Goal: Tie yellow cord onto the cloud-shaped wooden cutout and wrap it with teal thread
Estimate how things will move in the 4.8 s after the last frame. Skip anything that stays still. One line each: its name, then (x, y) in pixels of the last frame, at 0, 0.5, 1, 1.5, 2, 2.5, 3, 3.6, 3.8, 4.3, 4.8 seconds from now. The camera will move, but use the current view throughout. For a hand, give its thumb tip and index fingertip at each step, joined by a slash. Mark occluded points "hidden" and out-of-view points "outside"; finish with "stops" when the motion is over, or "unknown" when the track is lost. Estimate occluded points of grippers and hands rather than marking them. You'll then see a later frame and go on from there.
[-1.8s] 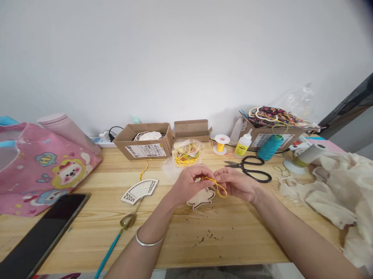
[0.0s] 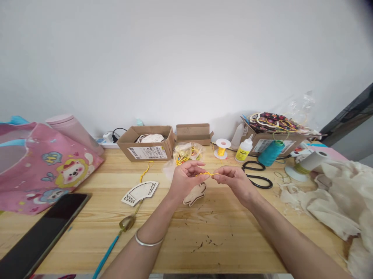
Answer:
left hand: (209, 176)/(204, 165) (209, 177)/(205, 166) (208, 175)/(205, 163) (207, 176)/(204, 161) (207, 176)/(207, 167) (207, 176)/(213, 175) (208, 179)/(212, 181) (207, 174)/(211, 171) (208, 175)/(211, 168) (211, 177)/(215, 182) (212, 173)/(212, 189)
right hand: (213, 176)/(213, 178) (218, 179)/(218, 180) (214, 174)/(212, 176) (213, 176)/(209, 177) (215, 179)/(211, 186) (214, 179)/(211, 181) (214, 180)/(214, 183) (216, 173)/(213, 176) (217, 170)/(216, 181) (222, 165)/(216, 175) (224, 165)/(225, 176)

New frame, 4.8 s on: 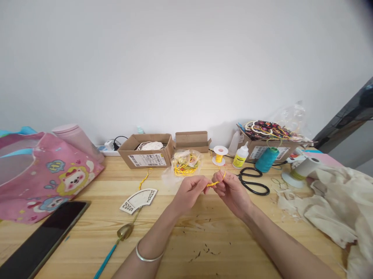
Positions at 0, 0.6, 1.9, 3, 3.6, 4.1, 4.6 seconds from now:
cloud-shaped wooden cutout with yellow cord: hidden (199, 197) (206, 187) (211, 193) (214, 193) (212, 193) (215, 192)
left hand: (209, 180)/(209, 195) (190, 166)/(194, 168) (171, 160)/(185, 155) (211, 187)/(208, 169) (214, 206)/(210, 178) (214, 208)/(211, 180) (209, 190)/(205, 201)
right hand: (220, 172)/(221, 183) (207, 185)/(201, 171) (212, 181)/(208, 174) (211, 176)/(210, 167) (213, 168)/(213, 159) (212, 171)/(209, 166) (219, 166)/(220, 181)

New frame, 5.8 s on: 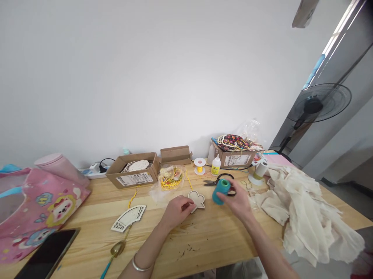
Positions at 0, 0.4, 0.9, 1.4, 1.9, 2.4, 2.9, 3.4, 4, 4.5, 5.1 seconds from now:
cloud-shaped wooden cutout with yellow cord: (196, 201) (194, 202) (195, 202) (187, 198) (183, 193) stops
teal thread cone: (221, 191) (209, 199) (210, 200) (210, 199) (210, 201) (206, 218) (205, 212) (202, 202) stops
left hand: (194, 205)/(194, 206) (197, 214)/(195, 192) (192, 211)/(197, 195) (184, 204)/(185, 186) (184, 195)/(181, 183) (201, 224)/(195, 200) (204, 219)/(199, 197) (193, 211)/(190, 194) (177, 233)/(181, 225) (150, 222)/(158, 216) outside
right hand: (219, 193)/(223, 181) (212, 204)/(210, 187) (229, 193)/(222, 190) (209, 208)/(209, 190) (207, 209)/(207, 196) (204, 225)/(200, 209) (204, 220)/(202, 202) (204, 210)/(204, 196) (211, 207)/(209, 200) (215, 213)/(215, 216) (215, 214)/(214, 217)

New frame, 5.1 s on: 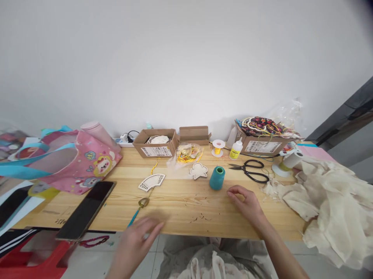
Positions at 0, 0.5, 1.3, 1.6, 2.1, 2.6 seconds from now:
left hand: (161, 228)/(161, 228) (187, 204)/(185, 207) (245, 253)/(247, 258) (227, 222)/(232, 222) (202, 200)/(205, 195) (217, 182)/(210, 161)
right hand: (229, 192)/(228, 195) (233, 196)/(232, 199) (262, 193)/(260, 193) (231, 185)/(227, 177) (232, 181)/(230, 179) (229, 181)/(227, 183)

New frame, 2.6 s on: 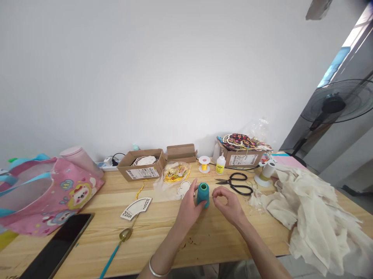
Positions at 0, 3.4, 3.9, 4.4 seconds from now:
teal thread cone: (203, 195) (198, 175) stops
left hand: (204, 200)/(197, 179) (203, 183)/(197, 166) (194, 187)/(209, 201) (175, 178)/(177, 183)

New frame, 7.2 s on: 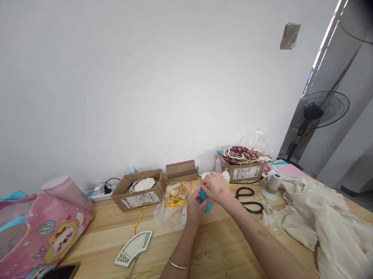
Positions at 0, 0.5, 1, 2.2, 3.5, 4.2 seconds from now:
left hand: (209, 198)/(207, 197) (208, 198)/(207, 197) (208, 199)/(207, 198) (212, 199)/(207, 190) (207, 195)/(197, 186) (213, 198)/(204, 186)
right hand: (203, 183)/(203, 187) (201, 189)/(201, 188) (202, 184)/(203, 187) (220, 187)/(221, 190) (222, 189)/(221, 182) (226, 185)/(225, 183)

